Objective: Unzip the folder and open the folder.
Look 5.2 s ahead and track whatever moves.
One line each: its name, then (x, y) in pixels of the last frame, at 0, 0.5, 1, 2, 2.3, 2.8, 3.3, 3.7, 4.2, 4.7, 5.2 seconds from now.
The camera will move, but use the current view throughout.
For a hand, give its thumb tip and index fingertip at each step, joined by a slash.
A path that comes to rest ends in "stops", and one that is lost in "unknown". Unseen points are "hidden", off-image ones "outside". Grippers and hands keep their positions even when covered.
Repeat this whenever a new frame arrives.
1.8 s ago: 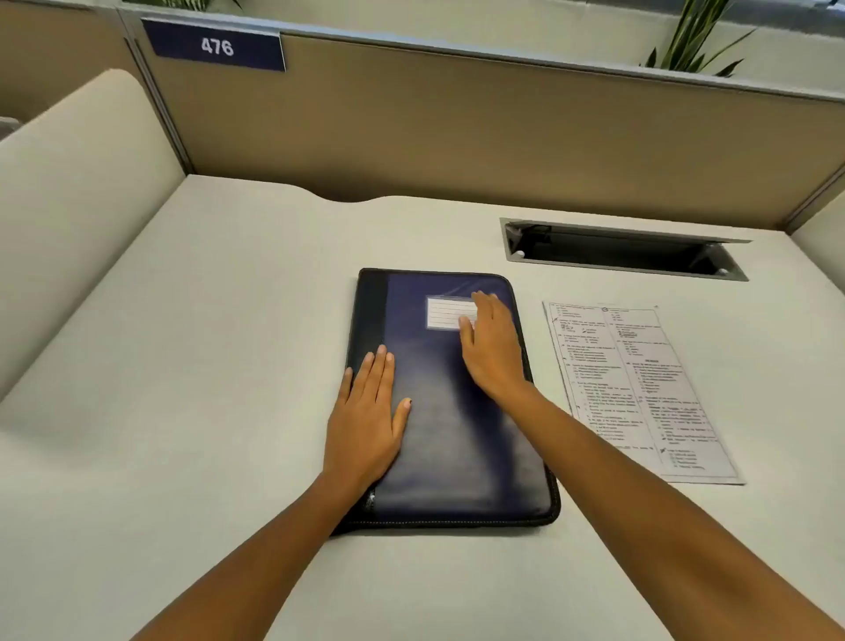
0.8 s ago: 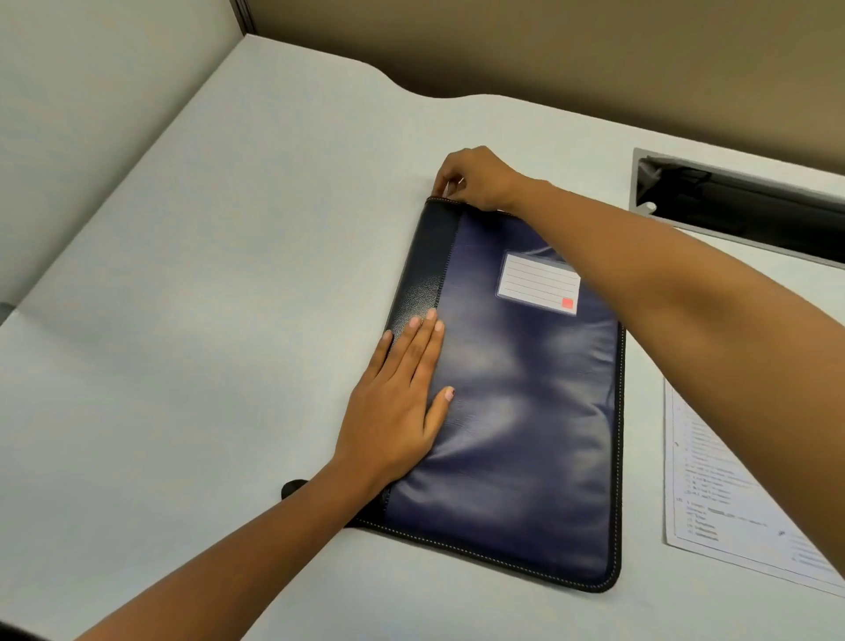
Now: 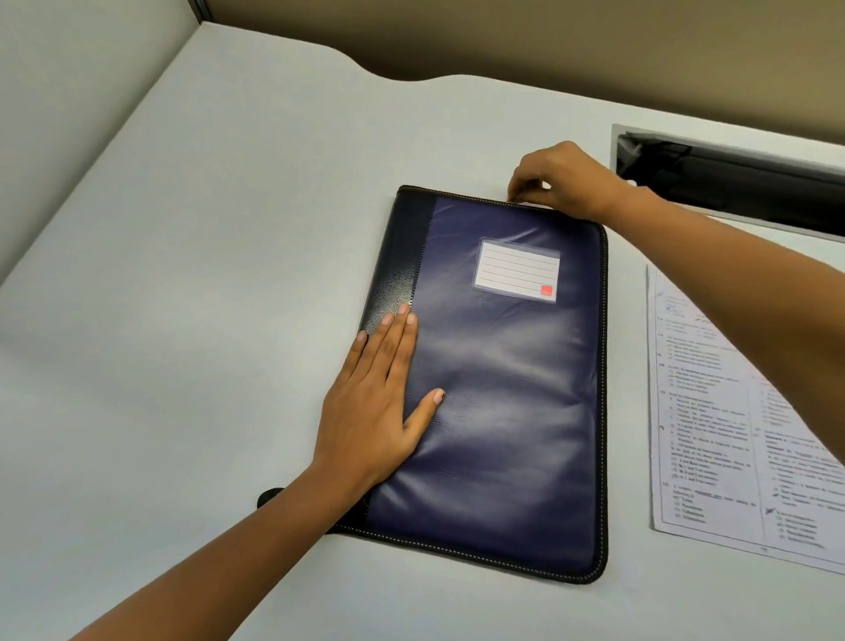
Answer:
navy zippered folder: (475, 378) (474, 374) (477, 370) (478, 376) (480, 381) (481, 389) (481, 386) (482, 388) (479, 386) (489, 392) (489, 400)
left hand: (436, 384)/(409, 316) (436, 386)/(409, 317) (437, 387)/(409, 319) (435, 388)/(410, 320) (436, 390)/(410, 321) (437, 389)/(409, 321) (434, 387)/(409, 320) (375, 438)/(345, 380) (371, 435)/(335, 404) (387, 451)/(343, 421) (377, 494)/(355, 430)
right hand: (523, 199)/(518, 199) (610, 230)/(606, 225) (624, 313)/(621, 306) (628, 568)/(620, 561) (590, 610)/(588, 596) (515, 608)/(512, 588) (506, 601)/(508, 573) (503, 605)/(508, 579) (508, 600)/(510, 579) (345, 573)/(341, 565) (522, 575)/(525, 554)

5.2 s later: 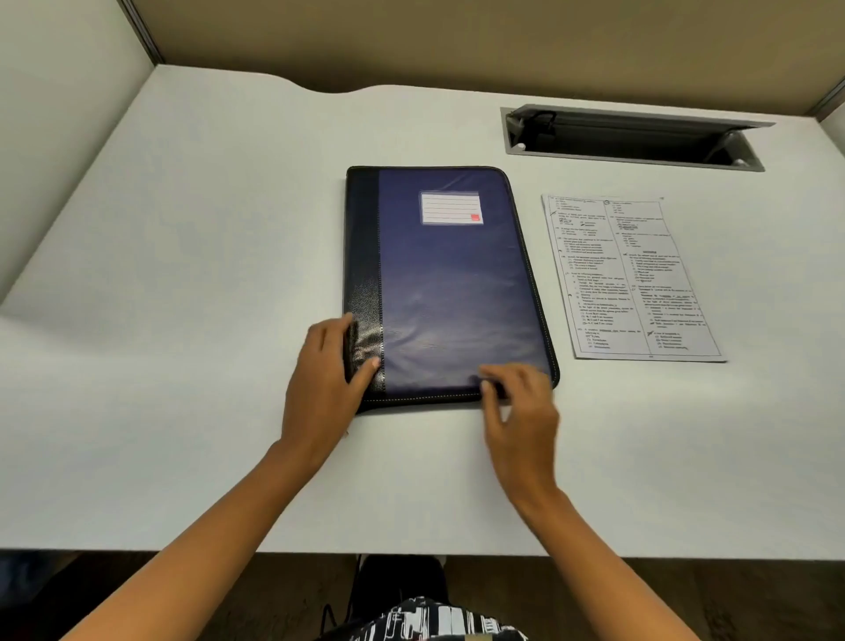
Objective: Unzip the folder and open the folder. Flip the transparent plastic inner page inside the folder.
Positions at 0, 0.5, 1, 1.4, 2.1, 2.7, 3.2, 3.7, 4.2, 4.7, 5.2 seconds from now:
navy zippered folder: (444, 283) (445, 281) (402, 278) (327, 280) (323, 288) (324, 296) stops
transparent plastic sleeve: hidden hidden (418, 288) (418, 288) (418, 288) (418, 288) (414, 281) (414, 269) (284, 282) (222, 273) (222, 273)
left hand: (375, 358)/(351, 316) (440, 402)/(399, 330) (341, 359)/(338, 335) (225, 364)/(267, 368) (252, 370)/(164, 392) (337, 264)/(303, 225) (347, 274)/(318, 239) (375, 255)/(369, 234) (233, 265)/(238, 260) (341, 272)/(316, 235) (346, 285)/(322, 250)
right hand: (487, 383)/(486, 368) (568, 354)/(566, 345) (488, 320)/(457, 316) (426, 364)/(418, 341) (436, 351)/(429, 329) (447, 225)/(461, 183) (452, 214)/(454, 170) (436, 272)/(436, 253) (390, 250)/(373, 240) (452, 216)/(459, 185) (450, 210)/(451, 194)

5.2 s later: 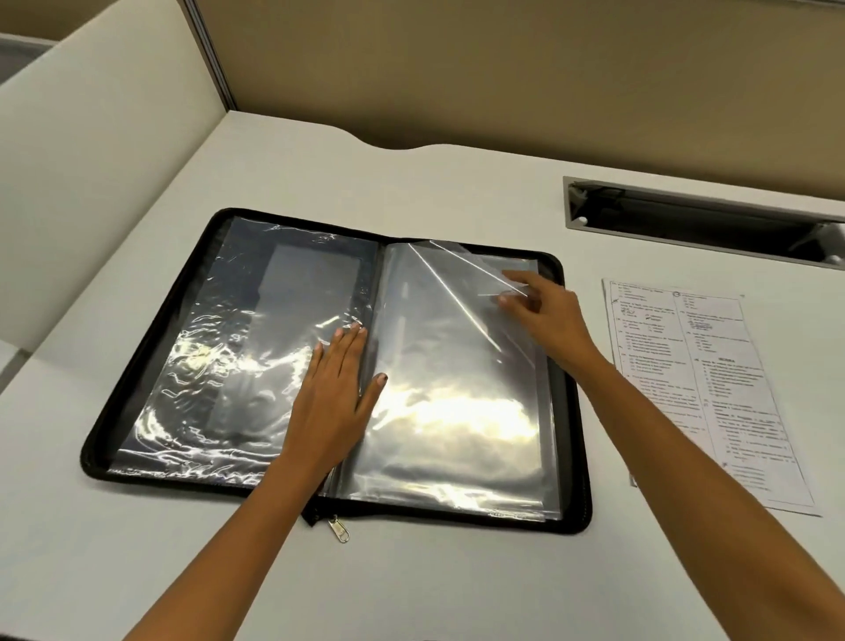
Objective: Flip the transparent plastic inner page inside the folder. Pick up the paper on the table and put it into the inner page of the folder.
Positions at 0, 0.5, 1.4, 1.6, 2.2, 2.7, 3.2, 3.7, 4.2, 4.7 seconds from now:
printed paper sheets: (701, 390) (701, 390) (701, 390) (701, 390) (676, 385) (681, 387) (703, 391) (721, 316) (791, 340) (776, 328)
transparent plastic sleeve: (456, 375) (443, 377) (254, 354) (273, 338) stops
left hand: (381, 371)/(361, 327) (435, 363)/(433, 337) (358, 383)/(341, 346) (358, 379)/(346, 352) (649, 441)/(660, 394) (654, 470)/(650, 400) (655, 471)/(650, 398) (669, 294)/(656, 274) (720, 308)/(734, 293) (676, 330)/(686, 311)
right hand: (503, 297)/(505, 276) (514, 355)/(463, 346) (480, 431)/(474, 398) (536, 438)/(530, 409) (784, 433)/(815, 424) (785, 406)/(790, 431) (803, 404)/(798, 393) outside outside (838, 403)/outside

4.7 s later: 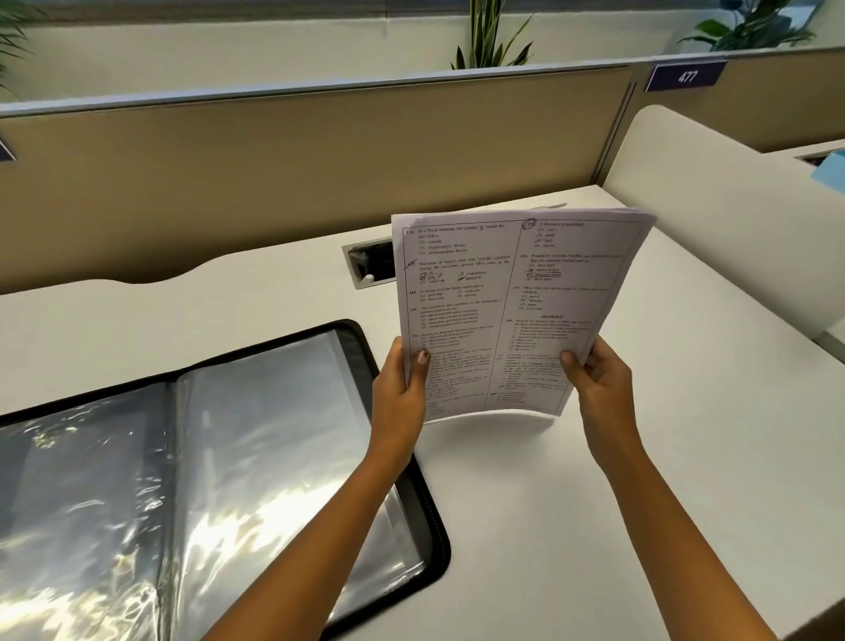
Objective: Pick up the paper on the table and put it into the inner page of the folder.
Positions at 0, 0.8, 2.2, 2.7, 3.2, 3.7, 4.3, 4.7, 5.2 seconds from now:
printed paper sheets: (507, 315) (361, 296) (252, 252) (235, 226) (231, 236) (222, 237) (242, 265) (247, 263) (238, 255)
left hand: (427, 354)/(430, 335) (260, 370)/(274, 356) (237, 352)/(234, 352) (238, 349)/(237, 348) (241, 352)/(245, 354) (245, 350)/(247, 351) (239, 347)/(237, 347) (201, 376)/(203, 355) (193, 376)/(181, 346)
right hand: (560, 354)/(560, 331) (430, 324)/(425, 316) (301, 286)/(299, 272) (276, 276)/(276, 264) (279, 280)/(279, 269) (282, 277)/(283, 267) (299, 284)/(298, 272) (302, 295)/(296, 276) (300, 284)/(292, 265)

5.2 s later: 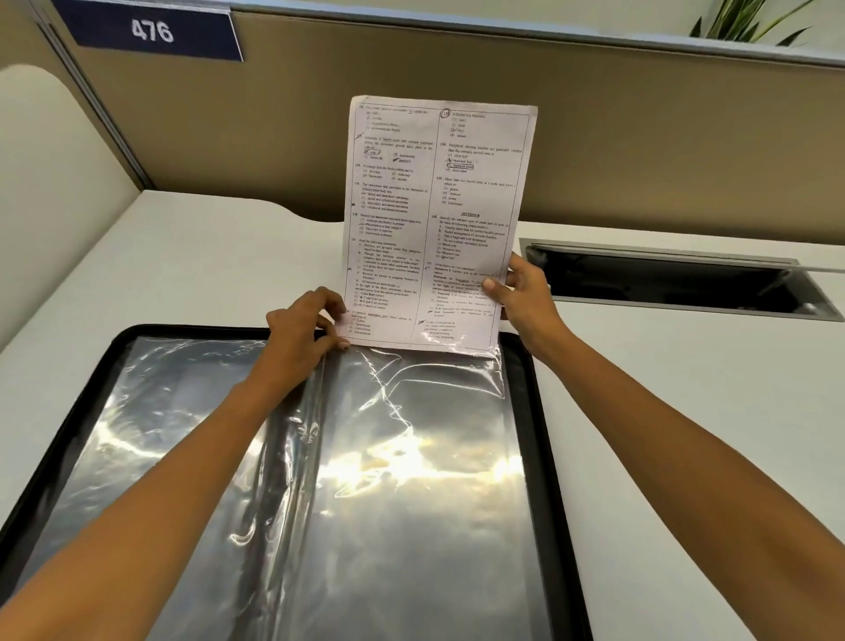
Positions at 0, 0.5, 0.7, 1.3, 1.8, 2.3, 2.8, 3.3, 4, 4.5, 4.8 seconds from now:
printed paper sheets: (430, 227) (427, 249) (409, 269) (406, 316) (411, 334) (413, 346) (419, 382) (417, 399) (407, 478) (406, 486) (405, 495)
left hand: (343, 345)/(344, 312) (347, 338)/(340, 302) (358, 342)/(348, 308) (418, 388)/(417, 346) (422, 394)/(422, 347) (424, 396)/(422, 348) (425, 395)/(423, 347) (424, 394)/(423, 348) (426, 395)/(426, 348) (429, 396)/(411, 340) (432, 396)/(407, 339)
right hand: (484, 281)/(481, 255) (481, 285)/(478, 261) (468, 301)/(464, 280) (462, 291)/(456, 291) (476, 323)/(482, 308) (467, 285)/(468, 252) (473, 298)/(465, 285) (441, 293)/(425, 293) (415, 312)/(418, 338) (415, 317)/(415, 337) (415, 323)/(416, 341)

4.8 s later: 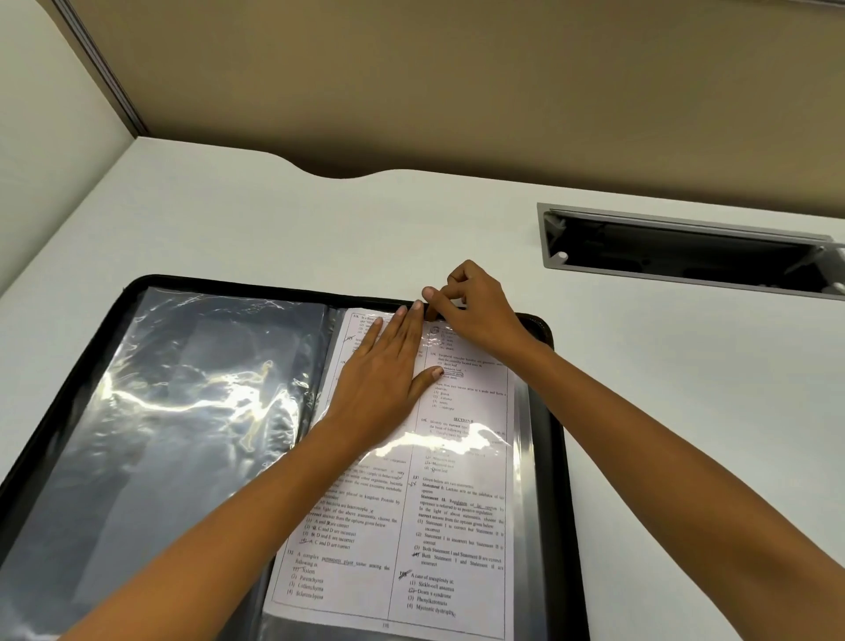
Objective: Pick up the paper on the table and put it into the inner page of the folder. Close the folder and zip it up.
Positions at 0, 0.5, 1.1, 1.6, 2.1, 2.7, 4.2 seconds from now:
navy zippered folder: (296, 468) (296, 468) (296, 468) (296, 468) (296, 468) (296, 468) (297, 442)
printed paper sheets: (409, 463) (408, 471) (405, 488) (407, 496) (404, 507) stops
transparent plastic sleeve: (166, 449) (166, 449) (166, 449) (166, 449) (166, 449) (166, 449) (181, 388)
left hand: (441, 365)/(416, 304) (442, 365)/(416, 302) (432, 356)/(411, 300) (415, 357)/(412, 304) (415, 405)/(396, 348) (388, 464)/(405, 425) outside
right hand: (426, 288)/(426, 307) (422, 290)/(427, 317) (413, 287)/(442, 346) (430, 307)/(434, 335) (428, 306)/(437, 361) (454, 428)/(480, 373) (454, 609)/(481, 539)

